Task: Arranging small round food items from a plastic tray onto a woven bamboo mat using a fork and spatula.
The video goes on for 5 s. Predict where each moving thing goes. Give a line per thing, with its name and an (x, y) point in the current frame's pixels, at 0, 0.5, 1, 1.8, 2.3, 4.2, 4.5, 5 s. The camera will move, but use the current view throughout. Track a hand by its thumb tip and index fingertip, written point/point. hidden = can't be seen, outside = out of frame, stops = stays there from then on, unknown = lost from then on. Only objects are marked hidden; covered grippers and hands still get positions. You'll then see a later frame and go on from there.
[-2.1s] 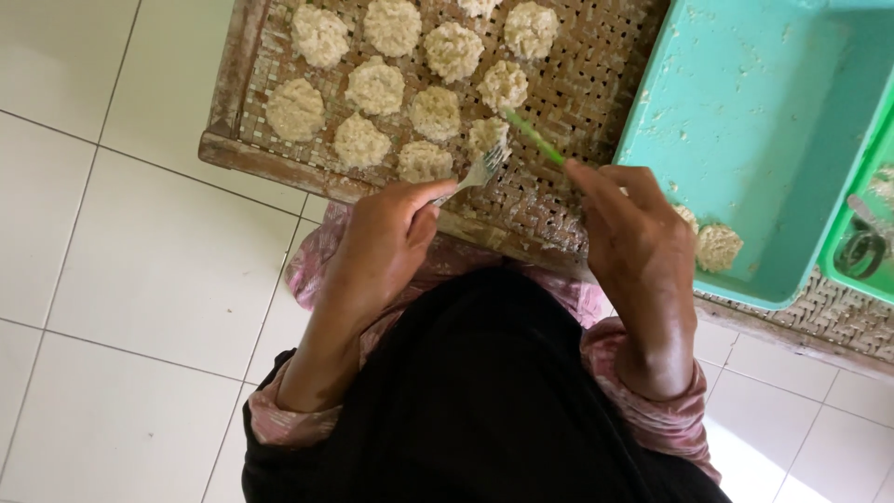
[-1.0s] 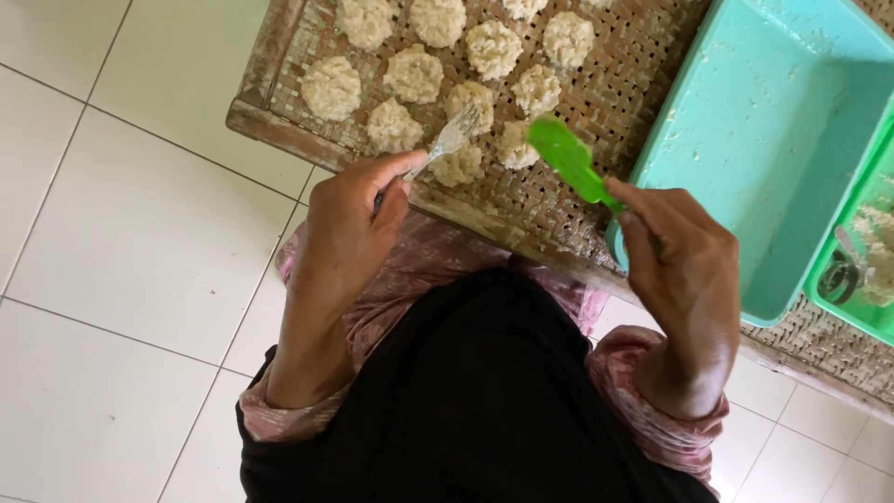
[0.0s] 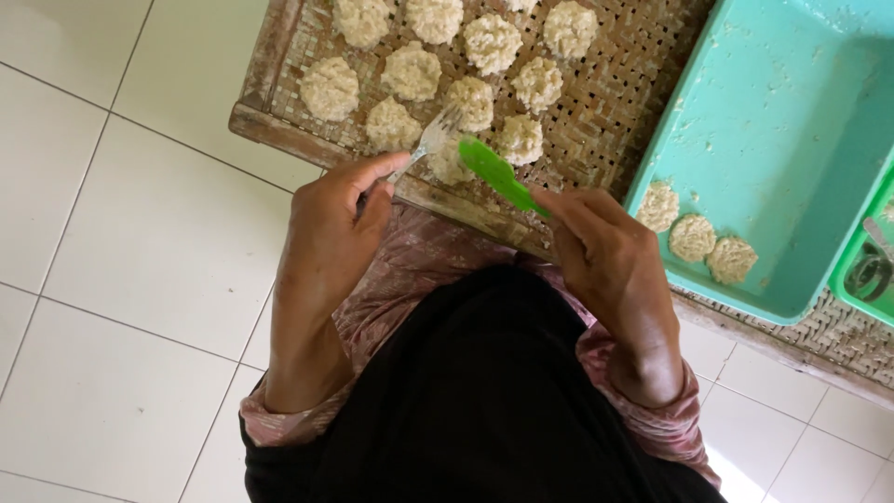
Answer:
metal fork: (423, 147) (458, 162) (572, 191) (590, 175) (589, 177) (626, 244) (576, 239) (444, 162)
green plastic spatula: (503, 177) (562, 151) (810, 223) (754, 200) (701, 196) (756, 141) (696, 180) (697, 210)
left hand: (386, 190)/(402, 152) (417, 202)/(439, 169) (510, 224)/(543, 191) (534, 205)/(566, 176) (530, 207)/(562, 176) (581, 269)/(603, 239) (519, 259)/(562, 234) (392, 210)/(409, 167)
right hand: (555, 222)/(534, 194) (609, 206)/(596, 183) (846, 287)/(859, 253) (804, 228)/(782, 203) (737, 223)/(711, 209) outside/(875, 123) (767, 162)/(741, 145) (766, 203)/(740, 198)

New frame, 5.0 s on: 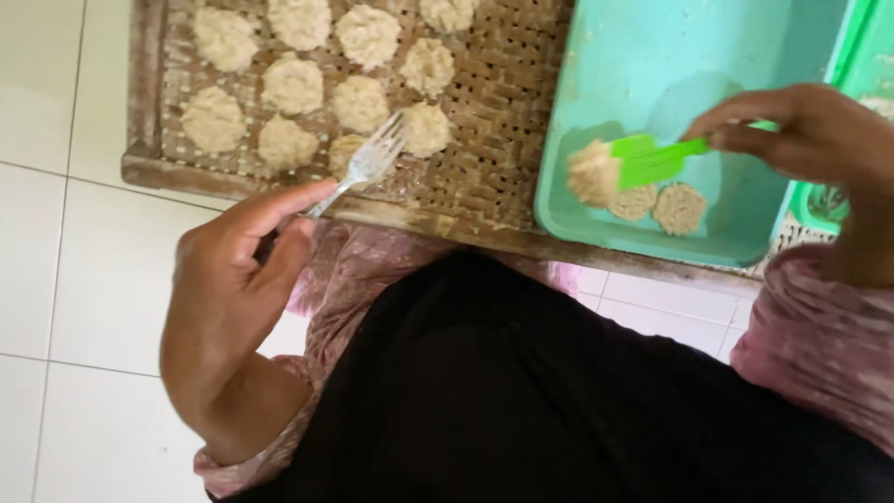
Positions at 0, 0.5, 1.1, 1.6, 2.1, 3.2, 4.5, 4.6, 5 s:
metal fork: (356, 170) (350, 201) (408, 241) (411, 238) (414, 244) (395, 236) (373, 243) (373, 244) (365, 241)
green plastic spatula: (654, 159) (530, 195) (472, 238) (465, 242) (479, 236) (466, 218) (461, 215) (459, 221) (470, 218)
round beige patty: (594, 173) (467, 160) (415, 202) (415, 207) (415, 207) (408, 205) stops
left hand: (312, 231)/(322, 184) (314, 260)/(323, 214) (373, 280)/(404, 245) (377, 275)/(406, 236) (380, 281)/(410, 248) (353, 276)/(387, 246) (334, 282)/(367, 249) stops
right hand: (721, 137)/(695, 137) (579, 230)/(559, 200) (496, 279)/(486, 239) (497, 282)/(481, 244) (515, 279)/(499, 242) (517, 261)/(499, 236) (524, 249)/(500, 234) (517, 248)/(494, 235) (531, 250)/(505, 235)

